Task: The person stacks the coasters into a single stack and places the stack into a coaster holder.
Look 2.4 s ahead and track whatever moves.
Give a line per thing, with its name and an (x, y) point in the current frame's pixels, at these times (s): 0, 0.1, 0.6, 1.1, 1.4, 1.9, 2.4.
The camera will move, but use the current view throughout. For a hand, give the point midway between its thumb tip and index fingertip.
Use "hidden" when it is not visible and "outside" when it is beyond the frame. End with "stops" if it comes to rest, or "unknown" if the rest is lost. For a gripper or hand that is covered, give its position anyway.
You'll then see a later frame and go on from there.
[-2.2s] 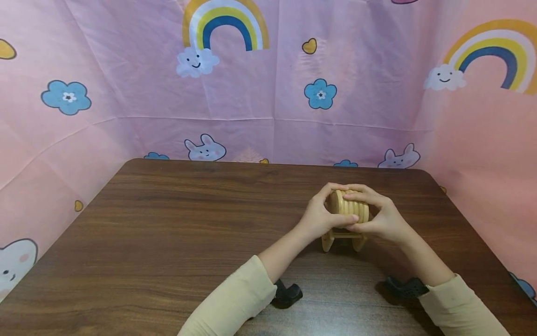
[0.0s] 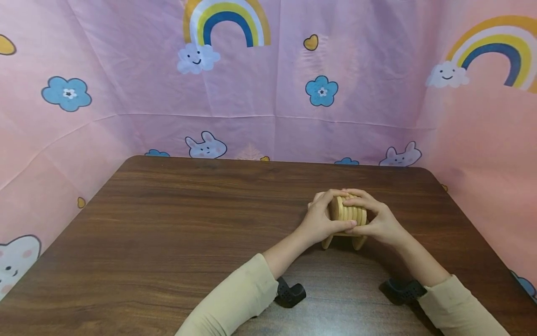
left hand: (344, 209) (344, 209) (343, 209) (343, 209) (343, 207) (341, 204) (322, 199)
right hand: (336, 218) (336, 218) (336, 217) (336, 218) (337, 216) (338, 216) (348, 210)

